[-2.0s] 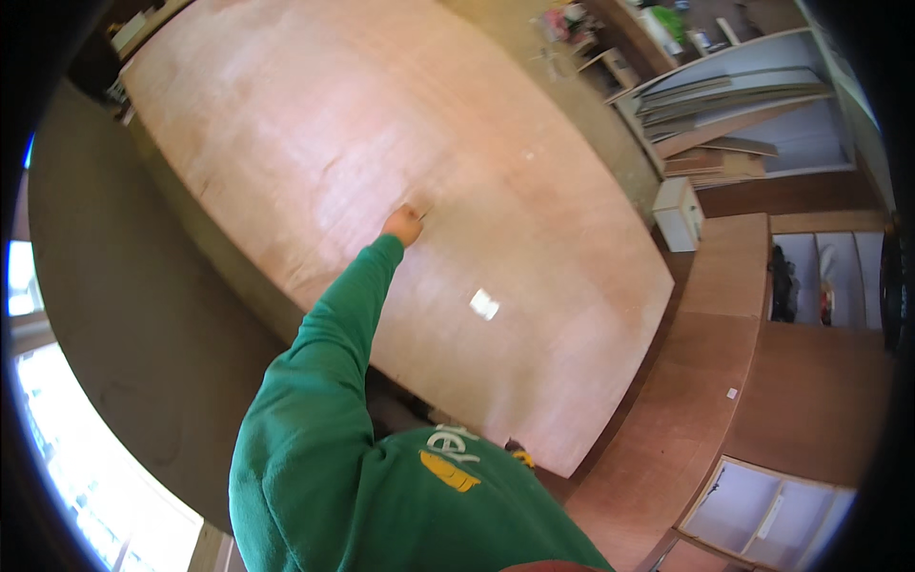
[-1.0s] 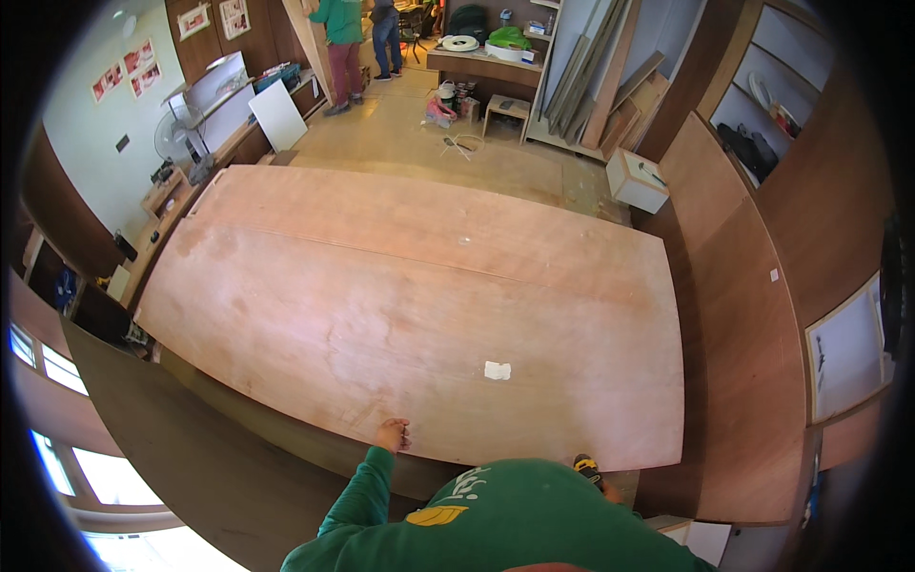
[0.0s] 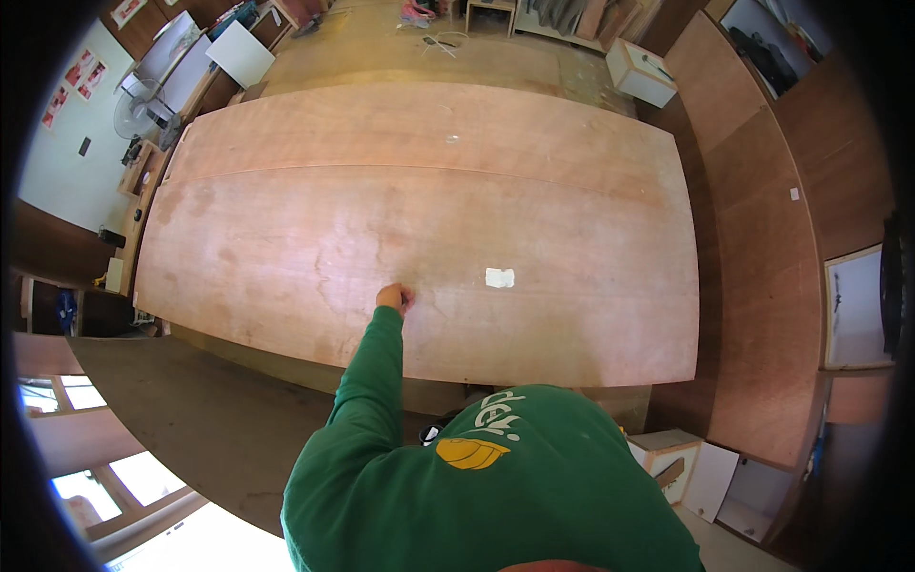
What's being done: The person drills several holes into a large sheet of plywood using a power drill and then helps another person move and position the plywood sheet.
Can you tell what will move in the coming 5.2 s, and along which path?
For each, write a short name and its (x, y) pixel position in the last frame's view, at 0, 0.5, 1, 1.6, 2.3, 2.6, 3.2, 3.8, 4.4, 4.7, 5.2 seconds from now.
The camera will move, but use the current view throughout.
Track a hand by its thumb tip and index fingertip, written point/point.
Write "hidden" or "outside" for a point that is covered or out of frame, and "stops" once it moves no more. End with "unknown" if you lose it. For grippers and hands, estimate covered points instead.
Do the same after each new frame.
yellow and black cordless drill: hidden hidden hidden (603, 421) (609, 450) (633, 450) (659, 431) (711, 428) (724, 346) (736, 307) (726, 239)
bunch of dark screws: (406, 297) (422, 240) (435, 223) stops
left hand: (400, 283)/(403, 285) (411, 227)/(414, 225) (393, 239)/(390, 235) (385, 316)/(386, 324) (388, 311)/(386, 328) (388, 328)/(384, 343) (441, 399)/(437, 378) (473, 384)/(462, 376) (568, 451)/(561, 446) (592, 418)/(583, 412) (627, 307)/(606, 309)

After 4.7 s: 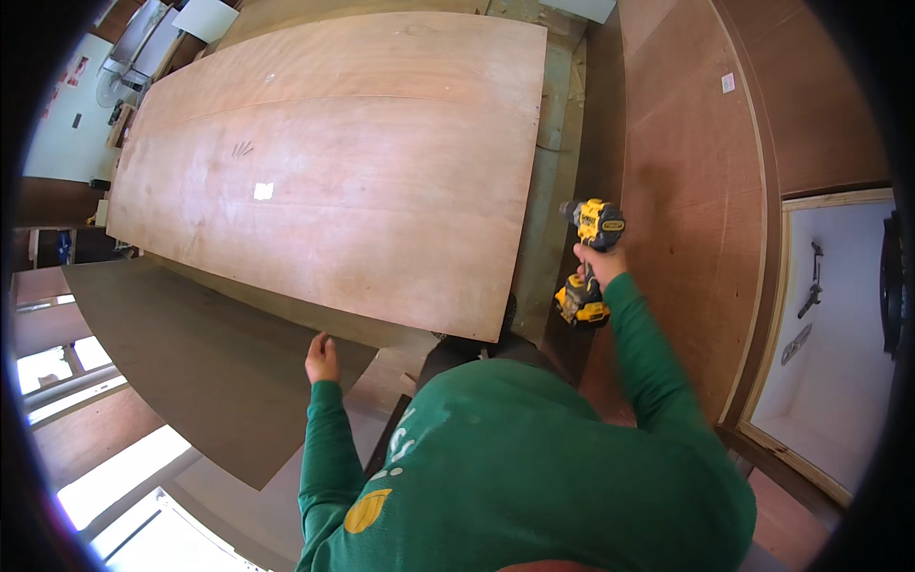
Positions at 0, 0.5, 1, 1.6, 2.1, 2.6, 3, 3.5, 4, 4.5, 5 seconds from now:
yellow and black cordless drill: (592, 252) (590, 144) (587, 136) (576, 126) (577, 141) (585, 148) (586, 146) (587, 144) (581, 139) (584, 146) (586, 146)
left hand: (328, 342)/(325, 334) (406, 226)/(374, 225) unknown
right hand: (577, 247)/(583, 251) (573, 141)/(579, 143) (569, 138)/(577, 139) (551, 123)/(563, 127) (543, 131)/(558, 135) (546, 125)/(558, 130) (548, 121)/(558, 122) (549, 121)/(559, 126) (544, 124)/(556, 133) (568, 142)/(563, 139) (568, 142)/(572, 143)

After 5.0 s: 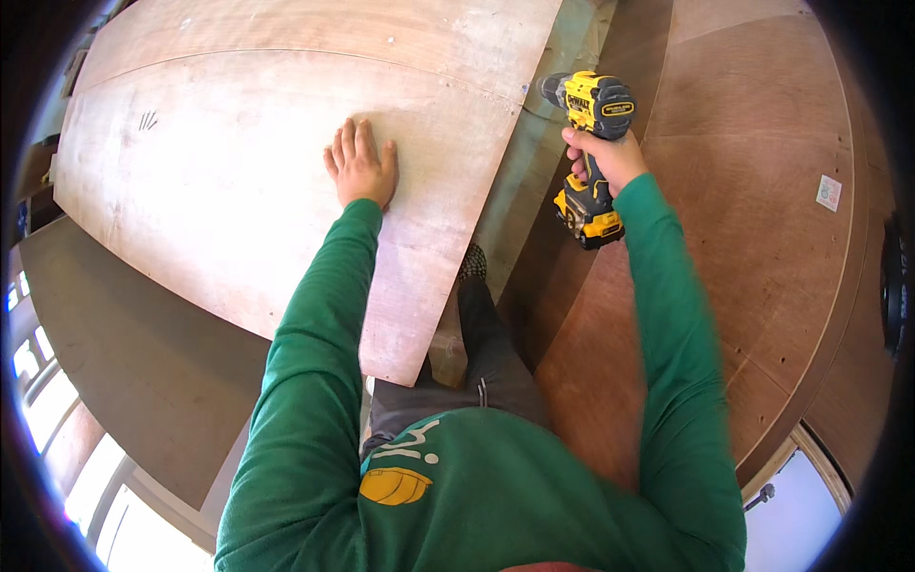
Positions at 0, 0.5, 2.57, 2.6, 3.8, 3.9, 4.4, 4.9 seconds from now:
yellow and black cordless drill: (593, 146) (590, 140) (594, 96) (595, 96) (602, 138) stops
right hand: (566, 133)/(573, 134) (569, 129)/(572, 132) (558, 92)/(573, 96) (554, 89)/(572, 94) (545, 90)/(565, 100) (547, 90)/(565, 101) (547, 87)/(563, 100) (553, 81)/(569, 95)

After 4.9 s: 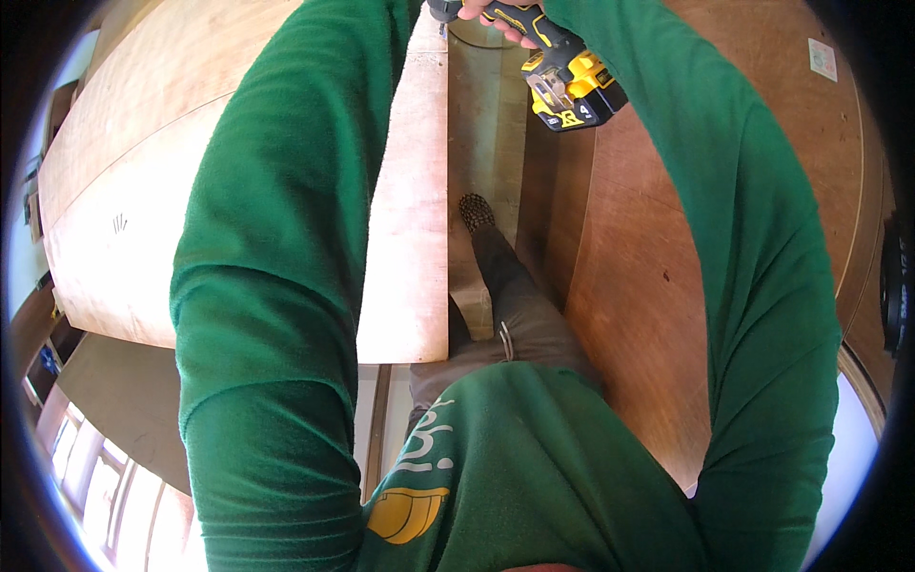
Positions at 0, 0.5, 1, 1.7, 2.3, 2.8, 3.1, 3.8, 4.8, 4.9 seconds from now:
yellow and black cordless drill: (555, 54) (549, 48) (561, 109) (562, 195) (557, 194) (584, 202) (572, 196) (531, 86) outside outside
single dark screw: (442, 36) (443, 33) (445, 29) hidden hidden (121, 135) stops
left hand: outside outside (439, 34)/(440, 22) (457, 27)/(448, 27) (292, 250)/(295, 249) (297, 338)/(310, 345) (389, 366)/(394, 367) (440, 373)/(428, 374) (461, 355)/(454, 356) (468, 345)/(461, 346)
right hand: (468, 15)/(491, 23) (468, 18)/(496, 28) (530, 103)/(535, 98) (538, 181)/(549, 183) (537, 167)/(542, 171) (559, 193)/(570, 196) (544, 185)/(552, 188) (504, 74)/(516, 74) outside outside

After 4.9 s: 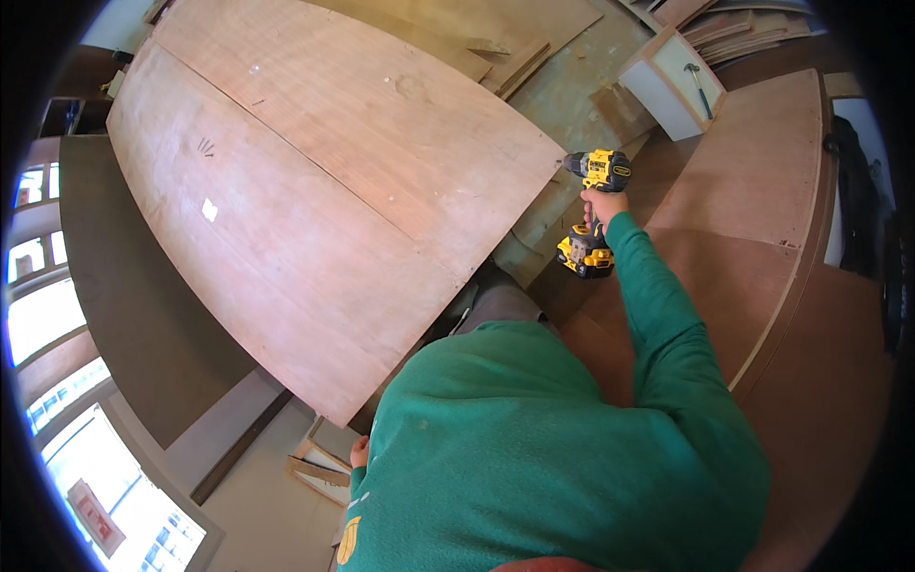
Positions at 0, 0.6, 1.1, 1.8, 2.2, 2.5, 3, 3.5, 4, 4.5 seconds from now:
yellow and black cordless drill: (596, 204) (583, 162) (586, 176) (587, 215) (592, 216) (587, 218) (584, 210) (614, 201) (612, 194) (611, 193)
left hand: (371, 437)/(366, 434) (357, 402)/(352, 400) (465, 186)/(463, 171) (606, 132)/(590, 126) (621, 132)/(608, 126) (618, 137)/(608, 129) (613, 127)/(604, 119) (611, 139)/(594, 132) (609, 132)/(595, 126) (599, 126)/(585, 125)
right hand: (582, 194)/(587, 197) (586, 177)/(592, 176) (564, 159)/(572, 167) (560, 166)/(568, 175) (571, 165)/(573, 172) (567, 169)/(572, 175) (562, 158)/(570, 166) (586, 180)/(592, 179) (577, 160)/(587, 164) (583, 167)/(589, 168)

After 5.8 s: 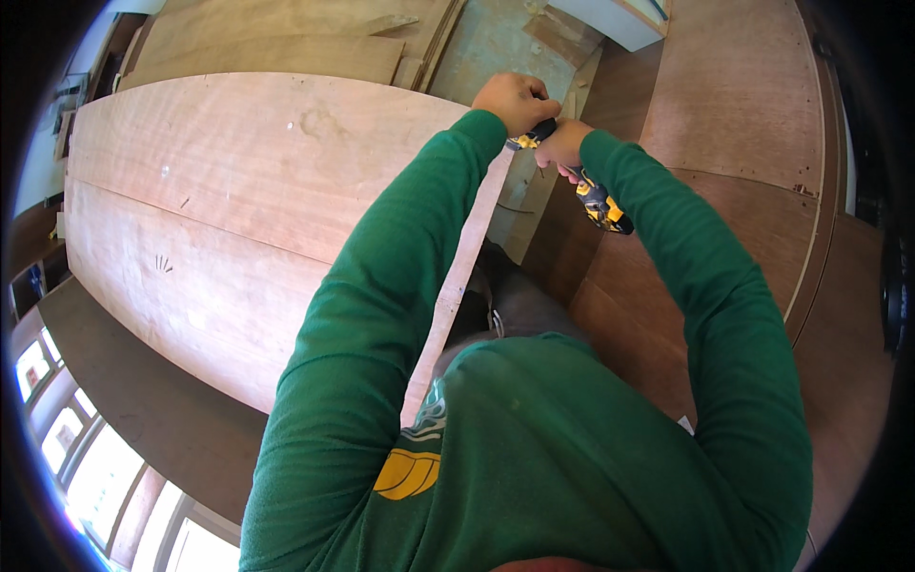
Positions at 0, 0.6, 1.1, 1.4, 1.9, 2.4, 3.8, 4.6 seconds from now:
yellow and black cordless drill: (589, 189) (589, 193) (595, 192) (597, 182) (587, 196) (589, 199) (598, 171) (599, 162)
left hand: (558, 110)/(541, 107) (559, 109)/(541, 106) (568, 112)/(550, 106) (562, 106)/(544, 105) (575, 115)/(557, 108) (572, 116)/(552, 109) (549, 96)/(531, 98) (541, 98)/(526, 98)
right hand: (544, 162)/(551, 162) (544, 163)/(552, 163) (549, 164)/(558, 162) (550, 162)/(559, 158) (544, 166)/(555, 167) (542, 167)/(556, 172) (552, 155)/(561, 152) (554, 151)/(566, 149)

